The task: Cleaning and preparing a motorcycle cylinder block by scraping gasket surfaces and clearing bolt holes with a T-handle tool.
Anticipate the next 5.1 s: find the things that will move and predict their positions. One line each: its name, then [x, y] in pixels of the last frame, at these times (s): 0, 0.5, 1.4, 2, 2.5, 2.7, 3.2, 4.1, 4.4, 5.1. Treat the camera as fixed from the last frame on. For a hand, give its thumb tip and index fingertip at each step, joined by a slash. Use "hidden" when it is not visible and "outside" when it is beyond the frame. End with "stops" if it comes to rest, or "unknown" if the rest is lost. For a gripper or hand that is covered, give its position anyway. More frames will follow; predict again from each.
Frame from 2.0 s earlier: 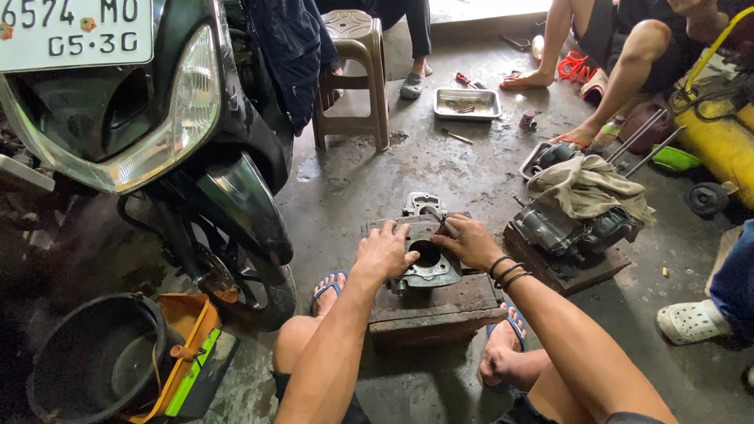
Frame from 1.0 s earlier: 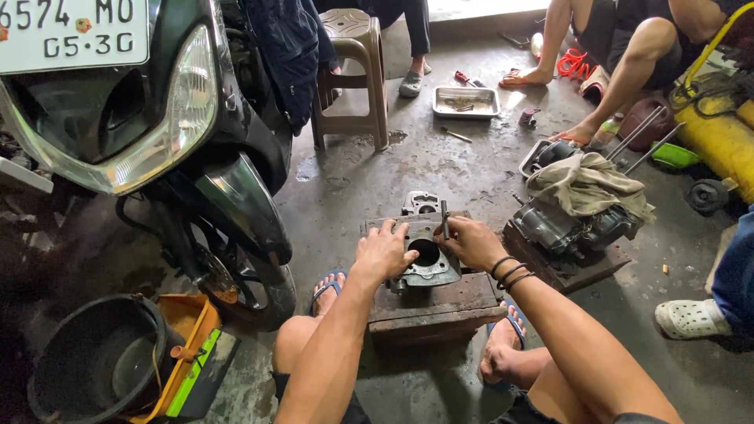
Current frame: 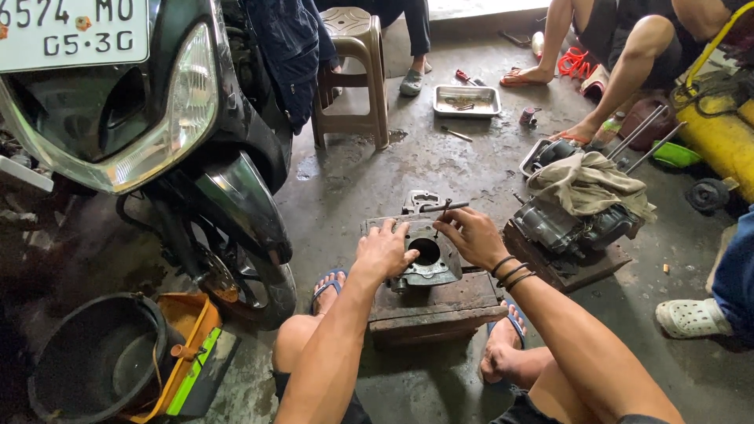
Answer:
right hand: [436, 226]/[442, 223] [434, 240]/[435, 233] stops

